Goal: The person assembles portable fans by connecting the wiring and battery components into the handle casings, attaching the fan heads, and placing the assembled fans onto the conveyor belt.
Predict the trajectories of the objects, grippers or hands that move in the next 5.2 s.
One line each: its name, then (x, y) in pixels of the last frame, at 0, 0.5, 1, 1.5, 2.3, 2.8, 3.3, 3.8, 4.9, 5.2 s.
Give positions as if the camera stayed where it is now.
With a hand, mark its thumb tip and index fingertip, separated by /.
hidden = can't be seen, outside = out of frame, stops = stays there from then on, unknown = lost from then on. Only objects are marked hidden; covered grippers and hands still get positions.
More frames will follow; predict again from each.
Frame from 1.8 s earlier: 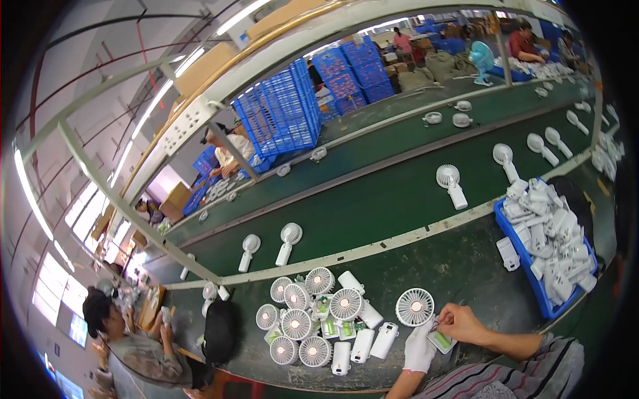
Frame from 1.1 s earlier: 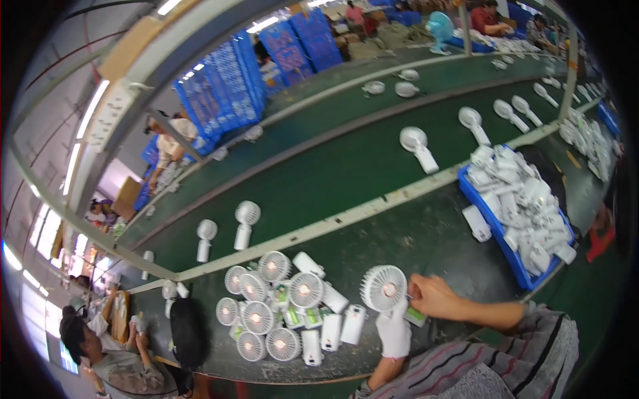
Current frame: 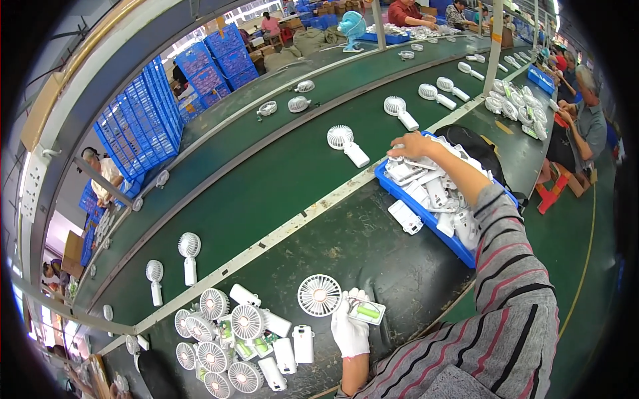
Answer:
white plastic handle cover: hidden hidden hidden (389, 286) (394, 295) (394, 295) (394, 295) (394, 295) (380, 304) (389, 309)
white plastic handle cover: hidden hidden hidden hidden hidden (361, 216) (316, 233) stops
right hand: (388, 155)/(392, 144) (389, 165)/(397, 156) (386, 176)/(393, 166) (364, 188)/(362, 178) (407, 185)/(394, 157) (366, 228)/(358, 206) (403, 206)/(380, 186) (397, 225)/(387, 213) (393, 303)/(378, 293) (407, 315)/(388, 300)

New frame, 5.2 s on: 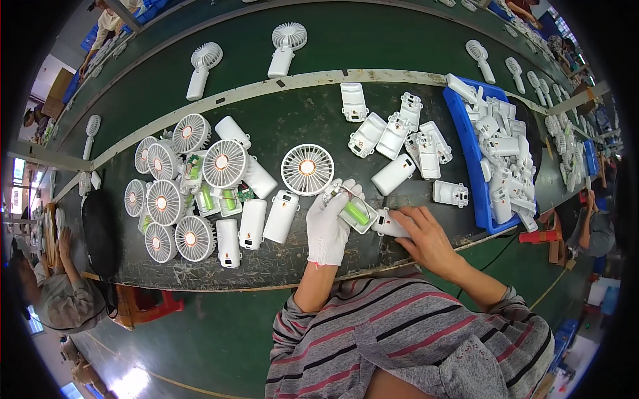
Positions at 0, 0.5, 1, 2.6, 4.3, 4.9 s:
white handheld fan with green battery: (324, 187) (331, 181) (335, 181) (338, 181) hidden hidden
white plastic handle cover: (393, 224) (372, 189) (385, 173) (388, 156) stops
left hand: (342, 195)/(340, 182) (326, 177)/(348, 172) (334, 179)/(349, 174) (346, 198)/(349, 191) (323, 152)/(335, 153) (323, 152)/(334, 152)
right hand: (402, 242)/(396, 214) (382, 207)/(379, 179) (387, 192)/(390, 168) (359, 198)/(361, 193) (346, 170)/(348, 165) (344, 153)/(350, 151)

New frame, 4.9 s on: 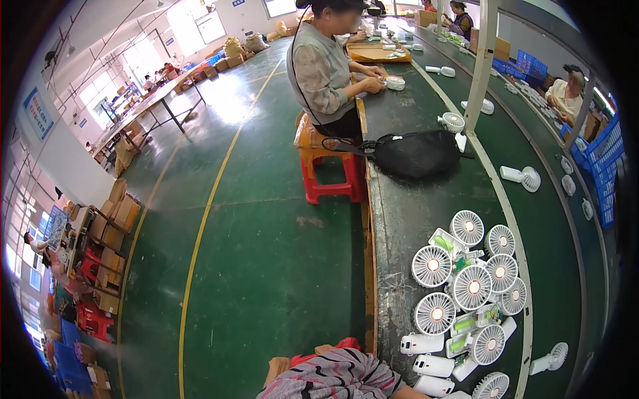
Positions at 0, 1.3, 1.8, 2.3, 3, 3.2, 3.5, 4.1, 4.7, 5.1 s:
white handheld fan with green battery: hidden (481, 395) (473, 394) (479, 393) (475, 398) (478, 398) (479, 391) outside outside outside
left hand: outside (470, 393)/(472, 398) (466, 397)/outside (473, 396)/(474, 397) (469, 398)/outside outside (475, 388)/(476, 393) (464, 397)/outside (471, 390)/outside (477, 379)/(474, 397)
right hand: outside outside outside outside outside outside outside outside outside outside/(478, 398)

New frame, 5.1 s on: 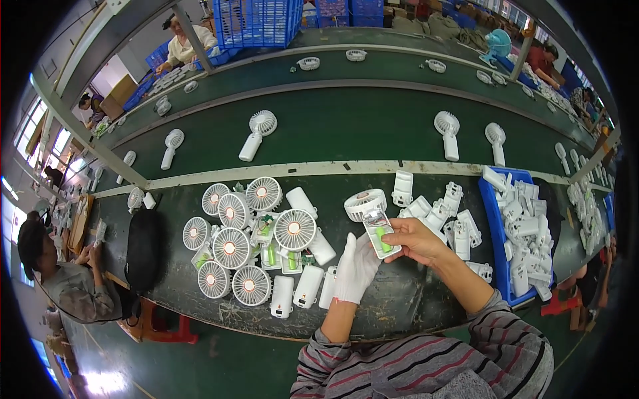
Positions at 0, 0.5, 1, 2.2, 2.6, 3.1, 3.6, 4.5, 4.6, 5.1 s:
white handheld fan with green battery: (372, 218) (391, 153) (410, 98) (421, 112) (437, 126) (457, 130) stops
white handheld fan with green battery: (295, 239) (295, 239) (295, 239) (295, 239) (295, 239) (295, 239) (295, 239) (303, 244) (317, 240) (363, 250)
white plastic handle cover: (402, 189) (402, 189) (402, 189) (402, 189) (402, 189) (402, 189) (397, 186) (388, 202) stops
left hand: (349, 231)/(378, 226) (354, 232)/(377, 229) (370, 234)/(387, 228) (374, 236)/(384, 228) (389, 286)/(392, 276) (375, 289)/(380, 275) (377, 289)/(381, 275) (343, 291)/(339, 273) (343, 289)/(338, 273) (378, 292)/(357, 264)
right hand: (384, 235)/(373, 228) (397, 167)/(385, 166) (413, 104)/(410, 100) (441, 123)/(438, 115) (445, 159)/(439, 147) (444, 230)/(441, 215) (394, 184)/(399, 159) (311, 247)/(310, 223) (327, 238)/(322, 212) (381, 229)/(357, 219)

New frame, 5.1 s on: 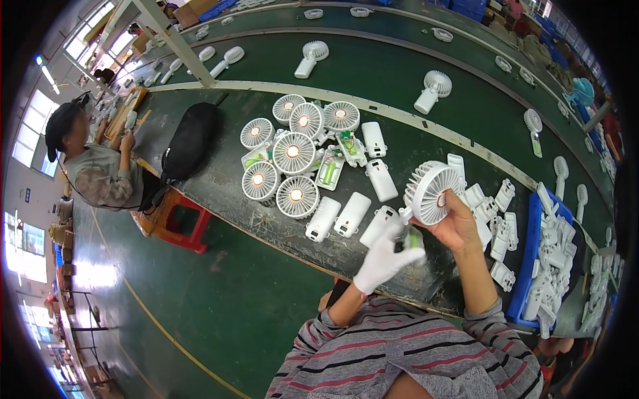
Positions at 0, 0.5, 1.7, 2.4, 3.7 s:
white handheld fan with green battery: (424, 204) (446, 202) (445, 247) (438, 229) (427, 239)
left hand: (420, 252)/(409, 219) (413, 244)/(412, 227) (409, 225)/(416, 227) (431, 261)/(434, 248) (427, 243)/(435, 248)
right hand: (450, 190)/(429, 175) (467, 181)/(453, 171) (456, 272)/(468, 213) (450, 206)/(445, 196) (444, 253)/(447, 250)

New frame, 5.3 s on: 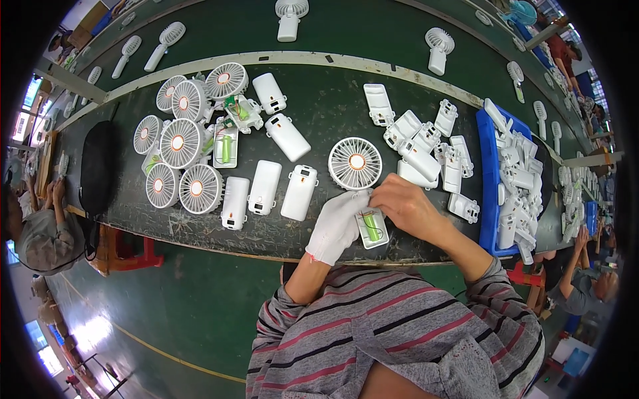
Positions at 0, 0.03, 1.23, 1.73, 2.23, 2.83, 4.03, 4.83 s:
white handheld fan with green battery: (361, 187) (362, 186) (350, 179) (348, 178) (351, 182) (349, 173) (355, 163) (363, 164)
white plastic handle cover: (419, 160) (419, 160) (419, 160) (419, 160) (419, 160) (418, 158) (402, 179) (388, 183)
left hand: (362, 196)/(371, 191) (364, 198)/(372, 192) (358, 186)/(363, 181) (356, 185)/(361, 177) (358, 189)/(363, 184) (351, 178)/(364, 177) (363, 164)/(370, 160) (383, 174)/(382, 167)
right hand: (381, 206)/(379, 204) (379, 204)/(379, 202) (362, 217)/(368, 202) (374, 197)/(379, 193) (371, 197)/(373, 185) (422, 173)/(426, 149) (403, 194)/(411, 168) (394, 204)/(397, 177)

